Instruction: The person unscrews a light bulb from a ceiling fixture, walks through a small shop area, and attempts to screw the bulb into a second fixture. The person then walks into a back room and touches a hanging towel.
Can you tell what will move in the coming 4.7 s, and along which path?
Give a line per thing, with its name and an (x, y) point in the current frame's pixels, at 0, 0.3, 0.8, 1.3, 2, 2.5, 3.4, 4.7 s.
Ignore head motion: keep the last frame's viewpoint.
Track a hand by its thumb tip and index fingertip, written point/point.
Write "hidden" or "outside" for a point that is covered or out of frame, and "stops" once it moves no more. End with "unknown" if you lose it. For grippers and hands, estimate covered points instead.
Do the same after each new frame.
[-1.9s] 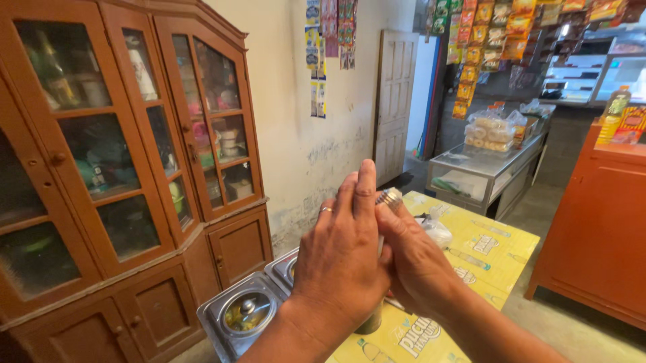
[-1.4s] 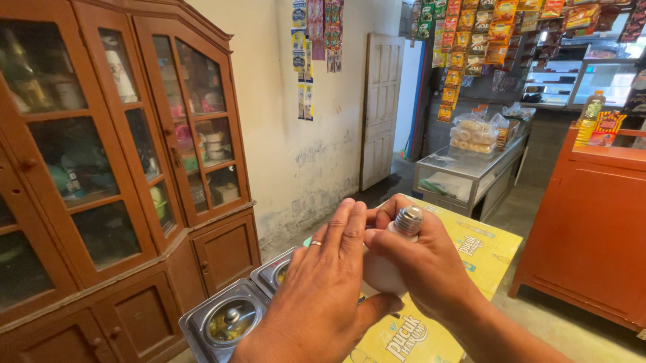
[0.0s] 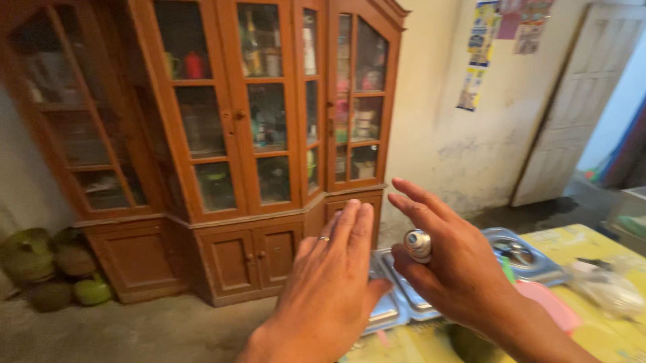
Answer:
white pear-shaped light bulb: (417, 249) (315, 217) (287, 193) (292, 146) (284, 122) (310, 133) (385, 137) (514, 115)
left hand: (384, 285)/(361, 206) (311, 260)/(298, 188) (297, 216)/(298, 186) (302, 160)/(299, 134) (288, 126)/(288, 122) (309, 137)/(321, 114) (383, 142)/(402, 116) (520, 114)/(527, 102)
right hand: (397, 253)/(391, 197) (300, 221)/(298, 175) (271, 180)/(276, 157) (281, 142)/(284, 126) (276, 123)/(288, 110) (317, 135)/(331, 114) (392, 147)/(406, 121) (501, 136)/(516, 122)

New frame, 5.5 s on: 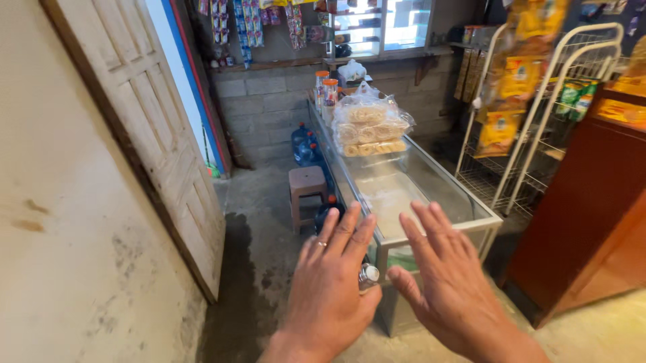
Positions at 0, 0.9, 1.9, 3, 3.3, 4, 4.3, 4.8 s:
white pear-shaped light bulb: (365, 276) (280, 124) (282, 85) (288, 68) (295, 69) (320, 67) (350, 52) (355, 20)
left hand: (376, 287)/(369, 216) (281, 131)/(279, 97) (283, 90)/(283, 67) (288, 72)/(294, 54) (295, 73)/(301, 56) (322, 69)/(327, 53) (348, 55)/(355, 39) (356, 24)/(365, 3)
right hand: (395, 272)/(408, 217) (290, 118)/(297, 97) (295, 85)/(302, 71) (293, 69)/(302, 58) (297, 69)/(306, 59) (324, 68)/(334, 58) (353, 53)/(364, 42) (357, 20)/(367, 4)

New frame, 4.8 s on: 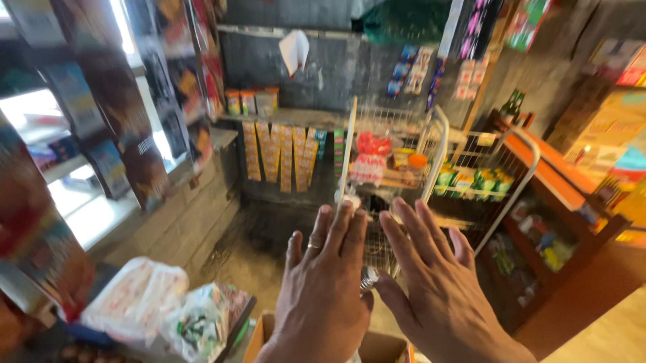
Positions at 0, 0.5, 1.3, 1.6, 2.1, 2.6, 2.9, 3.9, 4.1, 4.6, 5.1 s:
white pear-shaped light bulb: (367, 279) (399, 178) (491, 38) outside outside outside outside outside outside outside outside
left hand: (369, 288)/(360, 205) (391, 198)/(393, 91) (487, 54)/outside outside outside outside outside outside outside outside outside
right hand: (381, 279)/(388, 211) (417, 194)/(431, 108) (531, 63)/outside (506, 48)/outside outside outside outside outside outside outside outside

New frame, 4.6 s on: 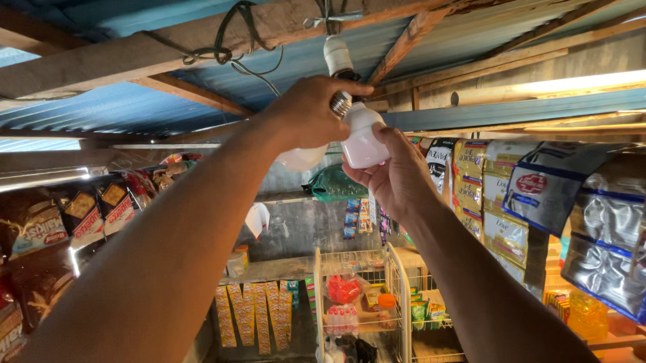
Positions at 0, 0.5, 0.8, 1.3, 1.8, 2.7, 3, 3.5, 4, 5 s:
white pear-shaped light bulb: (307, 148) (323, 146) (327, 140) (329, 138) (324, 142) (321, 144) (321, 144) (323, 145) (329, 157) (337, 177)
white cylindrical LED bulb: (363, 137) (369, 133) (374, 134) (373, 133) (364, 137) (361, 140) (360, 141) (365, 151) (363, 147) (310, 155)
left hand: (339, 133)/(362, 96) (360, 87)/(347, 118) (370, 87)/(364, 108) (365, 88)/(356, 108) (361, 93)/(346, 114) (361, 92)/(354, 111) (361, 93)/(346, 117) (361, 94)/(347, 118) (343, 91)/(346, 112) (329, 113)/(326, 124)
right hand: (379, 126)/(366, 126) (373, 134)/(385, 115) (397, 123)/(368, 128) (364, 142)/(394, 116) (374, 144)/(378, 122) (365, 145)/(377, 124) (384, 128)/(366, 132) (357, 165)/(383, 128) (376, 139)/(390, 132) (339, 183)/(352, 168)

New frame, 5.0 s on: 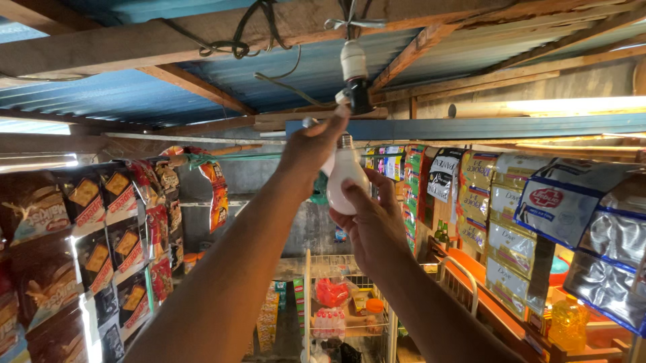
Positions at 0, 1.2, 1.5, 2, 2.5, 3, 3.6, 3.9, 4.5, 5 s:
white pear-shaped light bulb: (347, 179) (367, 148) (363, 149) (361, 148) (362, 147) (363, 146) (363, 146) (364, 146) (362, 146) (358, 146)
white cylindrical LED bulb: (325, 156) (327, 143) (322, 140) (316, 137) (320, 137) (318, 137) (319, 137) (320, 137) (319, 136) (314, 137)
left hand: (342, 116)/(336, 127) (369, 93)/(349, 119) (369, 93)/(348, 116) (368, 98)/(350, 116) (371, 96)/(346, 114) stops
right hand: (350, 186)/(361, 172) (364, 156)/(381, 137) (377, 152)/(381, 150) (375, 157)/(371, 148) (388, 158)/(372, 159) (390, 155)/(372, 159) (381, 156)/(370, 160) (382, 158)/(372, 160) (382, 151)/(370, 159) (382, 150)/(360, 159)

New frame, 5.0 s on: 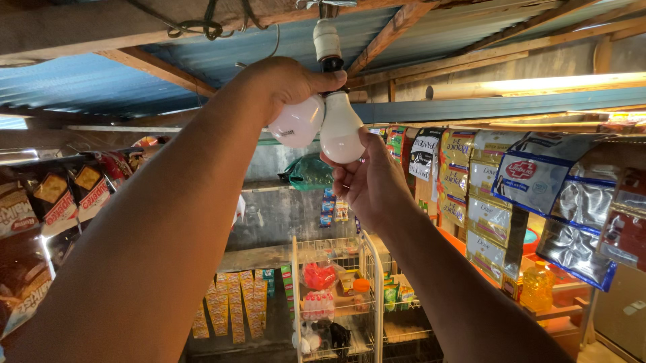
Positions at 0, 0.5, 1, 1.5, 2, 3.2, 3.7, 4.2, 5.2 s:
white cylindrical LED bulb: (296, 121) (286, 187) (338, 309) outside outside hidden hidden outside outside
left hand: (348, 77)/(327, 95) (312, 154)/(311, 137) (347, 316)/(338, 292) outside outside unknown
right hand: (365, 132)/(343, 142) (361, 169)/(354, 180) (363, 314)/(374, 277) outside outside unknown

